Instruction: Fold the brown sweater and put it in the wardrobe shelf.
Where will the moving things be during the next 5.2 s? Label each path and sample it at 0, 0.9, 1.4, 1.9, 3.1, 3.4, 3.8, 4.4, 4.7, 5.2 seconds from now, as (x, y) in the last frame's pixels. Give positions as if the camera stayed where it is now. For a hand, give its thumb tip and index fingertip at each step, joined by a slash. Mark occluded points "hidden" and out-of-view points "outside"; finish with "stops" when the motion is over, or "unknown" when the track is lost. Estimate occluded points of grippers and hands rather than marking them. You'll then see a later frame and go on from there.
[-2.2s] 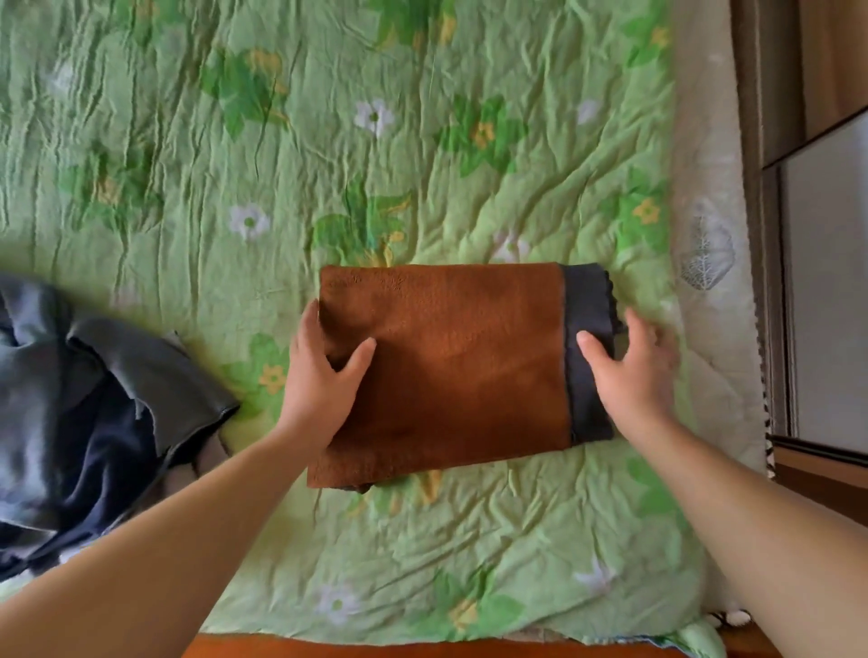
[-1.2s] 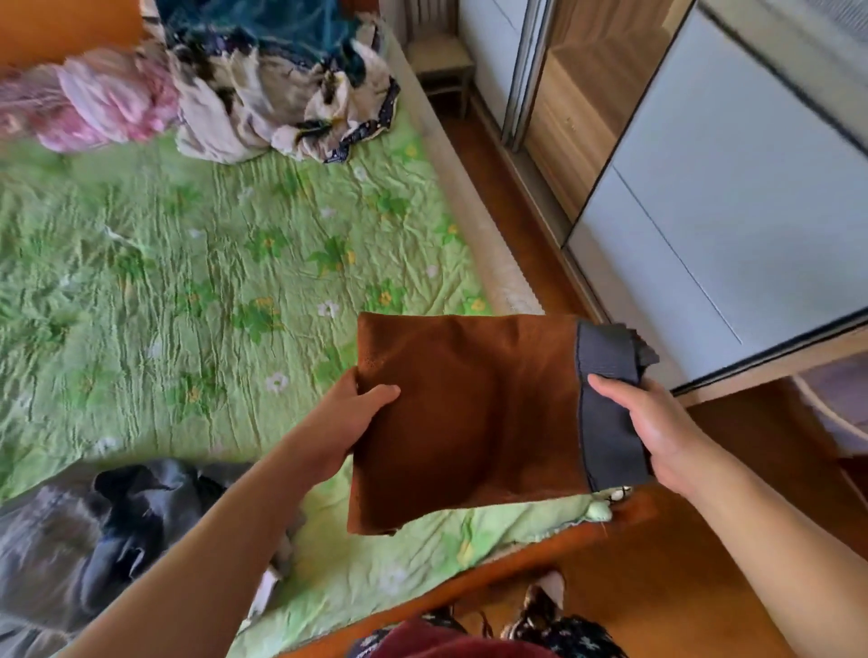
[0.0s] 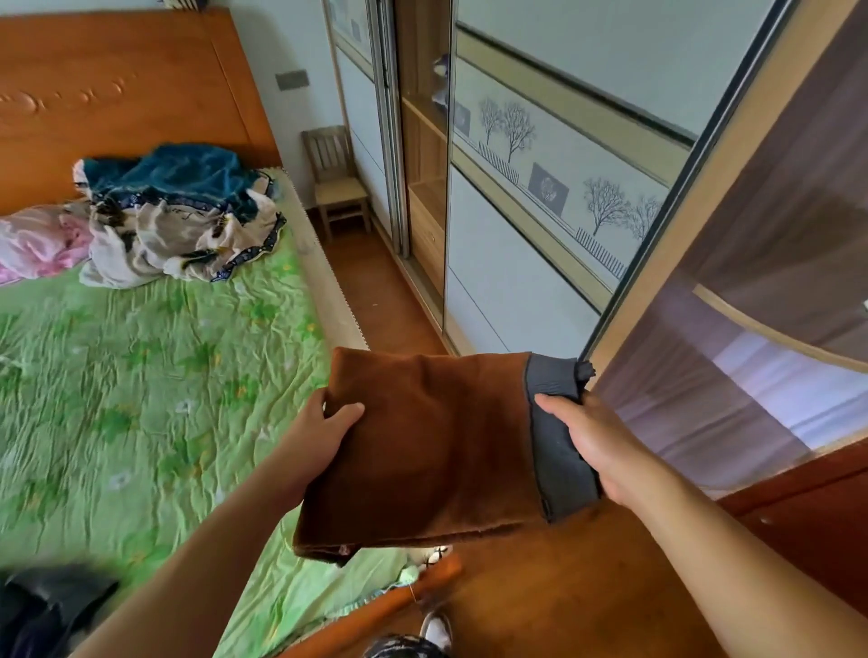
brown sweater with grey hem: (445, 448) (459, 310) (391, 206) (370, 158) outside outside outside outside outside outside
left hand: (359, 401)/(348, 397) (380, 298)/(362, 302) (341, 195)/(330, 199) (326, 145)/(312, 136) outside outside outside outside outside outside
right hand: (536, 392)/(529, 393) (500, 259)/(494, 263) (435, 180)/(437, 186) (411, 134)/(418, 139) outside outside outside outside outside outside

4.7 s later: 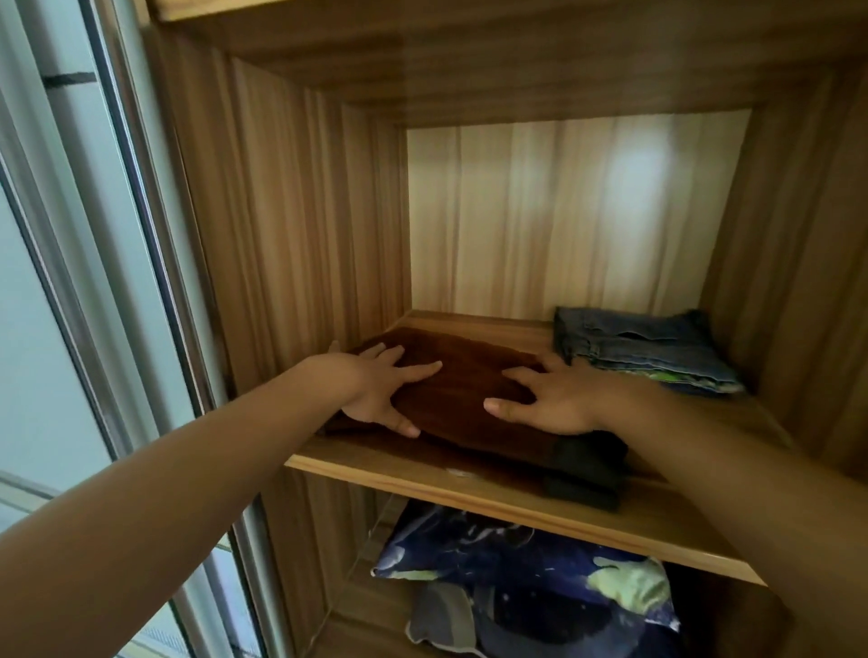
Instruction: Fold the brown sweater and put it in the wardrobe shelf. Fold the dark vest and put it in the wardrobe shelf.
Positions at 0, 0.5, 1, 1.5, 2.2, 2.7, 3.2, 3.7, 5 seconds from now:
brown sweater with grey hem: (468, 407) (474, 393) (434, 377) (433, 371) (444, 333) (437, 336) (446, 346) (446, 346) hidden
left hand: (418, 432)/(436, 358) (403, 349)/(406, 317) (405, 372)/(410, 336) (426, 410)/(409, 353) (406, 365)/(406, 325) (416, 384)/(394, 355) (423, 482)/(389, 500) (495, 634)/(469, 624) unknown
right hand: (482, 402)/(501, 369) (508, 387)/(513, 359) (434, 400)/(467, 358) (449, 436)/(461, 365) (441, 381)/(463, 333) (460, 413)/(472, 360) (548, 509)/(587, 509) outside unknown

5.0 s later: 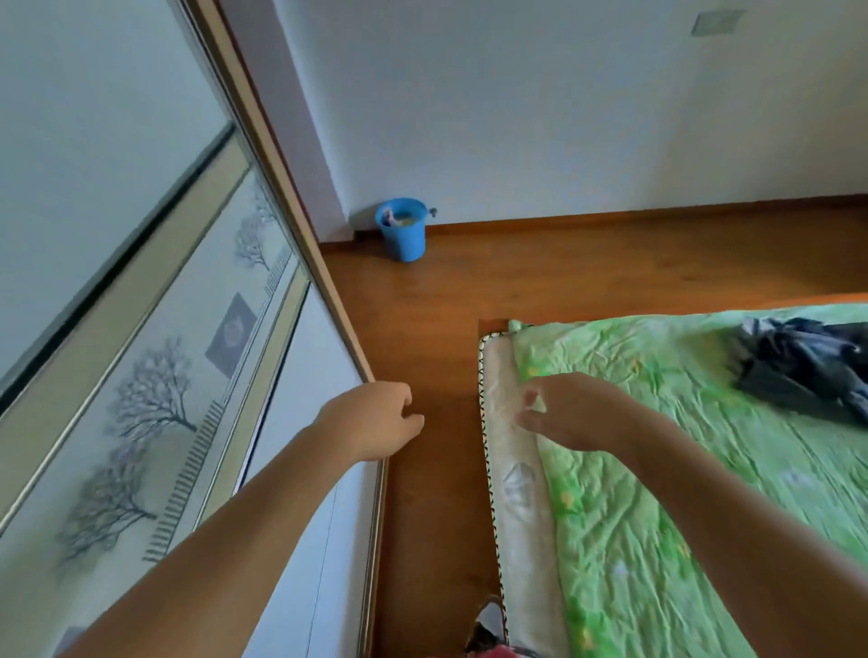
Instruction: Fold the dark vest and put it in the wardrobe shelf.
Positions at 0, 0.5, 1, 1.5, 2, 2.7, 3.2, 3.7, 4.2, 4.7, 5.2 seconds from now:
dark grey and navy vest: (803, 364) (803, 364) (803, 364) (803, 364) (803, 364) (803, 364) (803, 364) (803, 364) (824, 378) (829, 371) outside
left hand: (421, 413)/(407, 407) (510, 281)/(495, 284) (563, 206)/(557, 209) (563, 169)/(564, 174) (547, 114)/(552, 118) (698, 122)/(703, 127) (847, 177)/(849, 187) outside outside outside outside
right hand: (513, 413)/(526, 404) (584, 304)/(596, 304) (617, 231)/(636, 242) (606, 193)/(621, 203) (580, 134)/(592, 142) (717, 153)/(725, 166) (840, 213)/(845, 230) outside (829, 315)/(831, 331) (846, 339)/(849, 340) outside

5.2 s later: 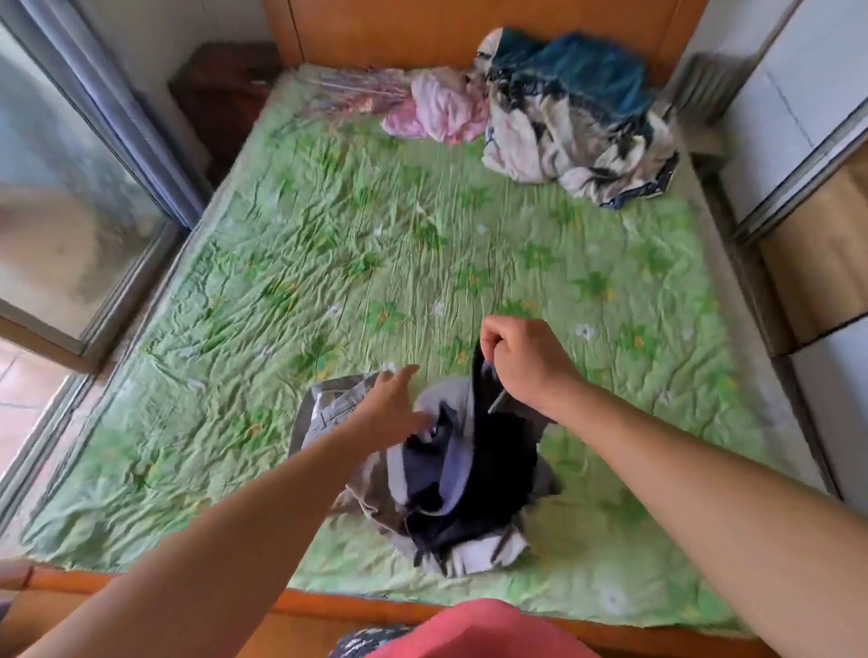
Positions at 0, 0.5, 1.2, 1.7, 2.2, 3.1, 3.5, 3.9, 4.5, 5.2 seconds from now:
dark grey and navy vest: (468, 454) (506, 458) (649, 434) (656, 434) (663, 434) (627, 385) (589, 344) (644, 353) (707, 334) (800, 363)
left hand: (429, 417)/(419, 367) (483, 391)/(499, 378) (651, 339)/(702, 326) unknown
right hand: (511, 349)/(491, 362) (656, 285)/(625, 303) outside/(855, 404) (811, 501)/(828, 388) (836, 395)/(815, 382) (779, 302)/(767, 287) (741, 256)/(740, 264) (775, 247)/(786, 259) outside outside

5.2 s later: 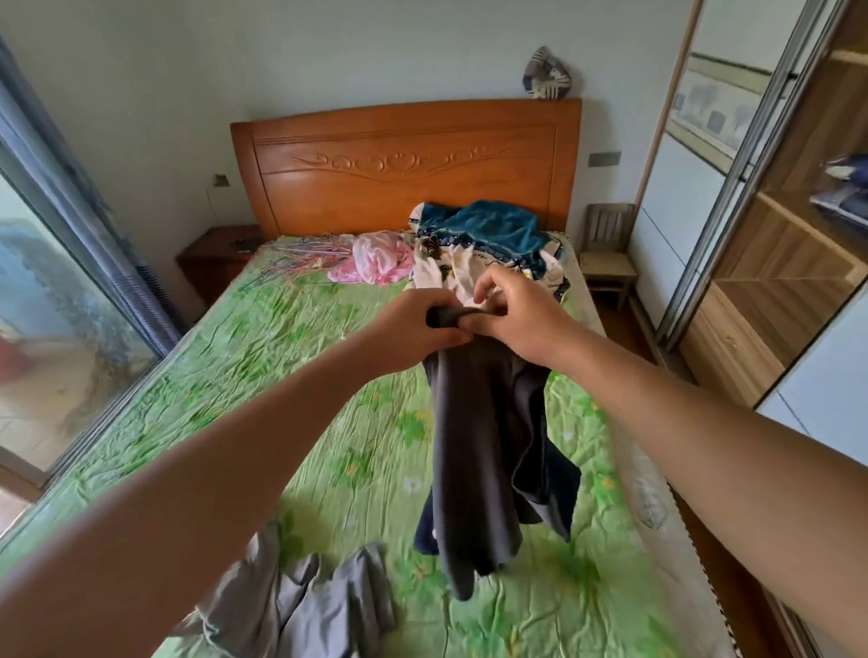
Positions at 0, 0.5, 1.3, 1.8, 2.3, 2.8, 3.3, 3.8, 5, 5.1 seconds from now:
dark grey and navy vest: (491, 448) (452, 406) (428, 419) (454, 386) (450, 418) (451, 428) (448, 448) (451, 470) (474, 540) (476, 538)
left hand: (465, 336)/(460, 322) (427, 288)/(427, 285) (331, 356)/(334, 359) (311, 268)/(314, 277) (335, 303)/(330, 322) (366, 344)/(373, 347) (394, 437)/(396, 424) (394, 584)/(389, 557) outside outside
right hand: (457, 322)/(477, 305) (492, 429)/(494, 421) (490, 324)/(500, 321) (591, 251)/(573, 242) (566, 280)/(576, 291) (535, 328)/(528, 325) (492, 408)/(496, 403) (529, 543)/(526, 525) outside outside

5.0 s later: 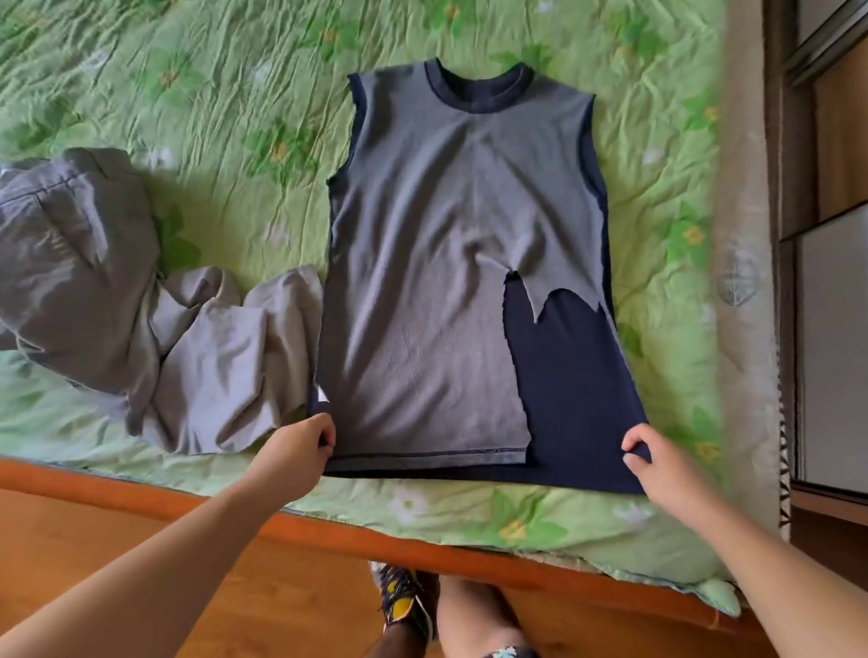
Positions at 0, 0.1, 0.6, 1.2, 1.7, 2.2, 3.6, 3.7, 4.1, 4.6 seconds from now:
dark grey and navy vest: (472, 282) (476, 280) (476, 177) (470, 175) (490, 283) (492, 287) (510, 252) (502, 252) (501, 249) (504, 294)
left hand: (319, 446)/(325, 448) (325, 439)/(329, 443) (290, 139)/(295, 137) (365, 264)/(382, 243) (415, 360)/(405, 348) (412, 253)/(410, 237) (429, 275)/(420, 231) (435, 301)/(428, 259) (378, 339)/(399, 318) (481, 314)/(484, 275)
right hand: (631, 458)/(629, 457) (636, 450)/(630, 446) (671, 130)/(659, 140) (554, 256)/(538, 251) (551, 360)/(554, 361) (499, 247)/(494, 234) (587, 205)/(609, 181) (535, 292)/(552, 259) (593, 360)/(577, 342) (489, 316)/(501, 277)

